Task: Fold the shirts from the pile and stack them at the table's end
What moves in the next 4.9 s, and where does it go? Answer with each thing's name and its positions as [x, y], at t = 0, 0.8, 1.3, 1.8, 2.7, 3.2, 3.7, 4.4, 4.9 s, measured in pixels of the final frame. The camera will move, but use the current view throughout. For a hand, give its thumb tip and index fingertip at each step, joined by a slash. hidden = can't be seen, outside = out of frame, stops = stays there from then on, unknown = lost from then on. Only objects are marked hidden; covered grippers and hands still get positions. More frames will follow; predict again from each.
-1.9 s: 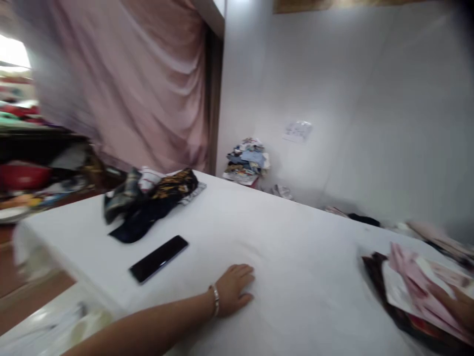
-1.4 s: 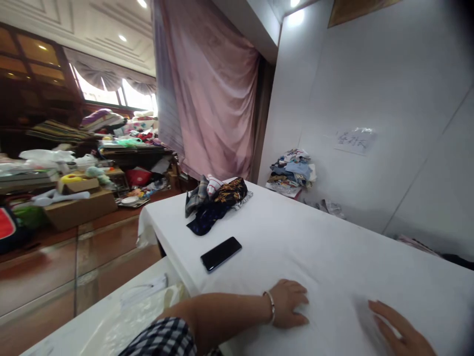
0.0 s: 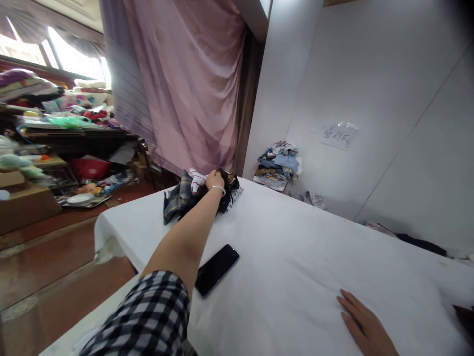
black shirt with gold floral print: [226, 184] [297, 263] [302, 265] [334, 304] [293, 291] [301, 283] [321, 325] [332, 325] [303, 206]
left hand: [227, 171]/[223, 169] [374, 355]/outside [285, 268]/[286, 255] [324, 324]/[321, 323] [263, 315]/[260, 326] [248, 305]/[251, 285] [245, 294]/[244, 267] [258, 303]/[254, 295] unknown

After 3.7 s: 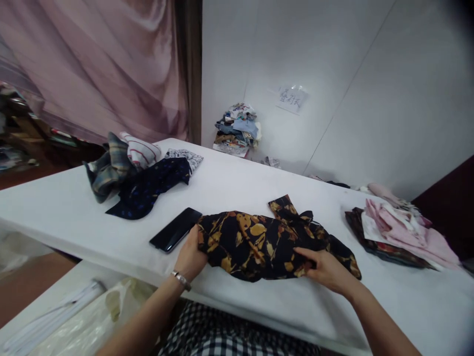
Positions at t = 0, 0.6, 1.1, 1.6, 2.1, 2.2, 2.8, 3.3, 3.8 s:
black shirt with gold floral print: [268, 244] [275, 241] [254, 155] [279, 217] [278, 223] [276, 221] [273, 223] [260, 226] [275, 222]
left hand: [207, 243]/[205, 224] [220, 245]/[217, 242] unknown
right hand: [306, 268]/[294, 251] [334, 227]/[330, 222] [334, 161]/[324, 156] [341, 225]/[334, 221] [324, 246]/[328, 235] [323, 246]/[328, 233] [337, 252]/[341, 240] [321, 213]/[332, 210] [346, 217]/[350, 216]

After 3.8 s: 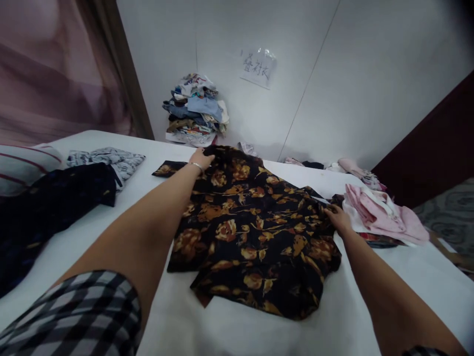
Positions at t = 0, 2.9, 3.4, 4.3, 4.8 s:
black shirt with gold floral print: [252, 229] [240, 251] [240, 213] [243, 222] [241, 230]
left hand: [212, 155]/[205, 151] [131, 325]/[149, 306] [177, 209]/[176, 204] [160, 244]/[164, 227] [153, 254]/[156, 237]

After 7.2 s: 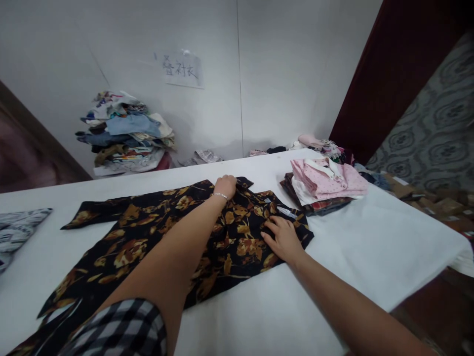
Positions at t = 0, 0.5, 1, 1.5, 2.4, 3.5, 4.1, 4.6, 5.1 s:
black shirt with gold floral print: [215, 242] [193, 251] [181, 256] [180, 256] [181, 256] [181, 254] [188, 262] [196, 262] [197, 263]
left hand: [233, 183]/[235, 184] [222, 189]/[222, 180] [97, 225]/[106, 223] [82, 331]/[100, 327] outside/[75, 341] outside/[103, 334] outside [150, 243]/[150, 230] [147, 252]/[142, 239]
right hand: [263, 233]/[262, 224] [262, 232]/[264, 218] [265, 232]/[265, 219] [280, 231]/[274, 219] [294, 247]/[286, 243] [282, 253]/[270, 251] [288, 262]/[272, 254] [236, 191]/[234, 193] [242, 188]/[243, 187]

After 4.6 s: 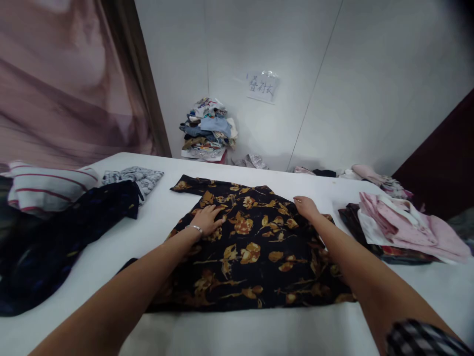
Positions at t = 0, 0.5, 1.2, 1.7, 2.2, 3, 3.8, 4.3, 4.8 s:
black shirt with gold floral print: [250, 249] [249, 251] [252, 249] [254, 254] [245, 253] [257, 267] [267, 269] [267, 269] [253, 279]
left hand: [224, 219]/[222, 209] [220, 225]/[216, 214] [220, 227]/[216, 216] [221, 205]/[229, 197] [212, 201]/[217, 199] [189, 241]/[199, 238] [181, 263]/[193, 258] [168, 273]/[175, 269] [203, 256]/[210, 243]
right hand: [296, 201]/[291, 202] [298, 200]/[297, 199] [294, 179]/[290, 178] [273, 200]/[278, 198] [269, 178]/[267, 182] [408, 229]/[398, 226] [427, 262]/[421, 257] [429, 307]/[418, 287] [306, 228]/[295, 220]

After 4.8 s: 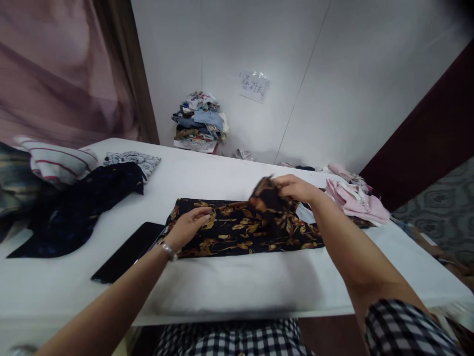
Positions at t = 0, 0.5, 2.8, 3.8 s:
black shirt with gold floral print: [244, 227] [240, 227] [235, 231] [239, 225]
left hand: [207, 215]/[210, 210] [213, 214]/[213, 207] [197, 207]/[190, 200] [206, 214]/[203, 206]

